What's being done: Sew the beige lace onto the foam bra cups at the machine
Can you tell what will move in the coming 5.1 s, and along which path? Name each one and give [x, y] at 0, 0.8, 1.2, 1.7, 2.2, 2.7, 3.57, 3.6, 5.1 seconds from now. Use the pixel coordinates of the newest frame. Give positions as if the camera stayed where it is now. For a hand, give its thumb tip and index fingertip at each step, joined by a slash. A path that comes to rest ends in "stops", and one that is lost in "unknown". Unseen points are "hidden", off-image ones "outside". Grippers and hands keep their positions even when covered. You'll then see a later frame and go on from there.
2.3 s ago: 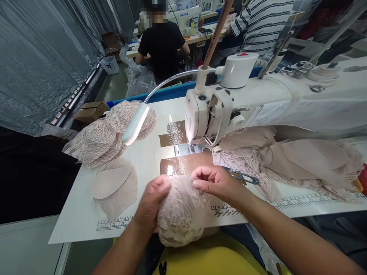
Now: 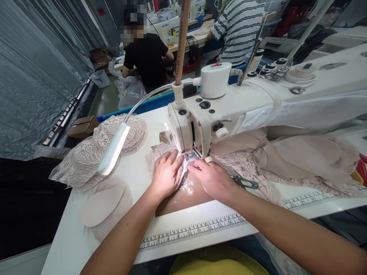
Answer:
beige lace-covered foam bra cup: [168, 164] [184, 204] [186, 201] [176, 192] [166, 186] [167, 185] [166, 182] [166, 182] [166, 179]
left hand: [182, 166]/[184, 158] [185, 187]/[188, 178] [189, 181]/[192, 167] [179, 176]/[188, 161] [183, 183]/[182, 188] [180, 186]/[184, 186] [183, 192]/[193, 185] [183, 192]/[193, 184] [177, 184]/[189, 169]
right hand: [202, 172]/[191, 170] [197, 176]/[189, 175] [199, 171]/[191, 169] [197, 169]/[190, 168] [202, 167]/[194, 168] [210, 192]/[196, 189] [209, 190]/[198, 189] [209, 190]/[198, 188] [206, 185]/[195, 180]

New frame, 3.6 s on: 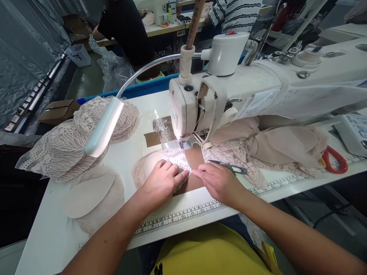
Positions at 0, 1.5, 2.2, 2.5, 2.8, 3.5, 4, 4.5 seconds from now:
beige lace-covered foam bra cup: [161, 170] [160, 167] [156, 153] [155, 151] [154, 148] [166, 170] stops
left hand: [178, 178]/[188, 171] [171, 171]/[183, 156] [170, 157]/[181, 150] [173, 157]/[183, 152] [172, 153]/[184, 147] [173, 158]/[172, 160] [178, 163]/[182, 159] [179, 162]/[183, 154]
right hand: [203, 176]/[192, 174] [200, 172]/[189, 168] [195, 160]/[185, 156] [194, 158]/[184, 154] [195, 156]/[182, 151] [194, 153]/[187, 154] [194, 157]/[186, 158] [194, 162]/[186, 163]

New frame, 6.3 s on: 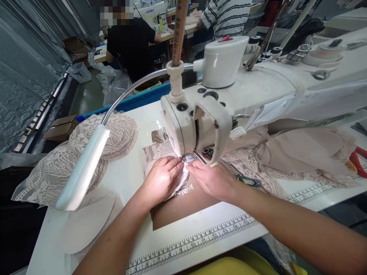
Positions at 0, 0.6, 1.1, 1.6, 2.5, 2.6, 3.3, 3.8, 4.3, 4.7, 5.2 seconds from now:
left hand: [181, 174]/[185, 166] [184, 184]/[187, 171] [179, 176]/[180, 174] [178, 178]/[178, 182] [179, 176]/[182, 173] [180, 178]/[186, 172] [185, 176]/[187, 169] [186, 178]/[187, 171] [184, 180]/[187, 170] [183, 178]/[186, 170] [186, 176]/[188, 166]
right hand: [197, 172]/[188, 170] [198, 168]/[188, 166] [197, 177]/[190, 179] [196, 176]/[188, 176] [196, 181]/[190, 181] [196, 181]/[189, 181] [195, 176]/[189, 176] [196, 175]/[190, 175] [199, 171]/[190, 168] [197, 173]/[188, 171] [197, 173]/[190, 172]

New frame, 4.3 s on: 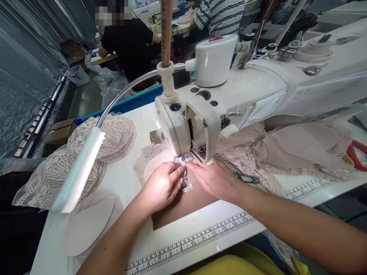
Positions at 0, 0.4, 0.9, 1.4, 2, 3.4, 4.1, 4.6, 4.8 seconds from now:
beige lace-covered foam bra cup: [159, 168] [158, 168] [158, 169] [158, 169] [158, 168] [150, 159] [141, 156] stops
beige lace-covered foam bra cup: [90, 228] [90, 228] [90, 228] [90, 228] [90, 228] [90, 228] [173, 247] [181, 194] [184, 199]
left hand: [183, 179]/[186, 169] [181, 177]/[184, 170] [185, 175]/[186, 166] [184, 178]/[185, 172] [182, 179]/[187, 172] [154, 170]/[151, 152] [159, 238]/[158, 205] [171, 167]/[175, 164] [175, 168]/[178, 166]
right hand: [197, 170]/[189, 168] [195, 172]/[187, 170] [195, 172]/[189, 171] [196, 169]/[187, 167] [196, 174]/[192, 176] [193, 173]/[185, 171] [195, 171]/[187, 169] [193, 180]/[200, 186] [192, 178]/[192, 178]

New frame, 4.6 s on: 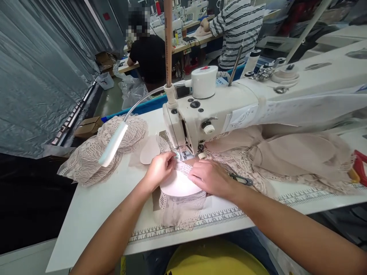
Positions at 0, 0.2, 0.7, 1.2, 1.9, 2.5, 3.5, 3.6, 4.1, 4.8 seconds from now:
beige lace-covered foam bra cup: [181, 188] [183, 192] [182, 195] [180, 191] [172, 185] [170, 183] [169, 182] [169, 182] [170, 176] [168, 171]
left hand: [174, 161]/[178, 159] [177, 163]/[180, 161] [184, 175]/[187, 169] [182, 175]/[184, 161] [180, 173]/[185, 167] [179, 172]/[182, 165] [182, 174]/[187, 165] [182, 173]/[186, 164] [179, 169]/[187, 163] [179, 167]/[183, 161]
right hand: [191, 174]/[197, 180] [190, 172]/[191, 173] [192, 170]/[188, 168] [193, 168]/[189, 166] [196, 166]/[192, 170] [196, 167]/[189, 168] [195, 165]/[187, 164] stops

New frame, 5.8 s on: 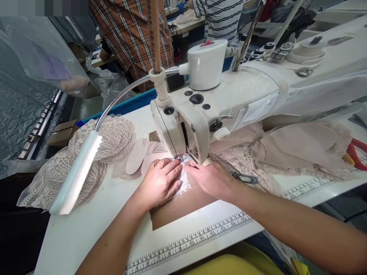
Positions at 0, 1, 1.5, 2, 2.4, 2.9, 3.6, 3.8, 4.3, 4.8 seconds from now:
beige lace-covered foam bra cup: [162, 172] [162, 170] [161, 169] [158, 163] [156, 160] [163, 175] [164, 181] [164, 182] [163, 180] [162, 180]
left hand: [181, 181]/[183, 167] [181, 181]/[183, 168] [180, 177]/[183, 167] [177, 172]/[180, 165] [175, 171]/[177, 166] [175, 180]/[172, 170] [183, 185]/[185, 174] [183, 185]/[186, 173] [181, 183]/[185, 169] [179, 180]/[185, 171]
right hand: [197, 170]/[188, 170] [197, 182]/[190, 182] [199, 174]/[190, 174] [196, 168]/[184, 166] [196, 170]/[186, 169] [197, 169]/[189, 168] [200, 174]/[196, 177] [198, 181]/[193, 181] [196, 182]/[198, 186] [195, 179]/[196, 182]

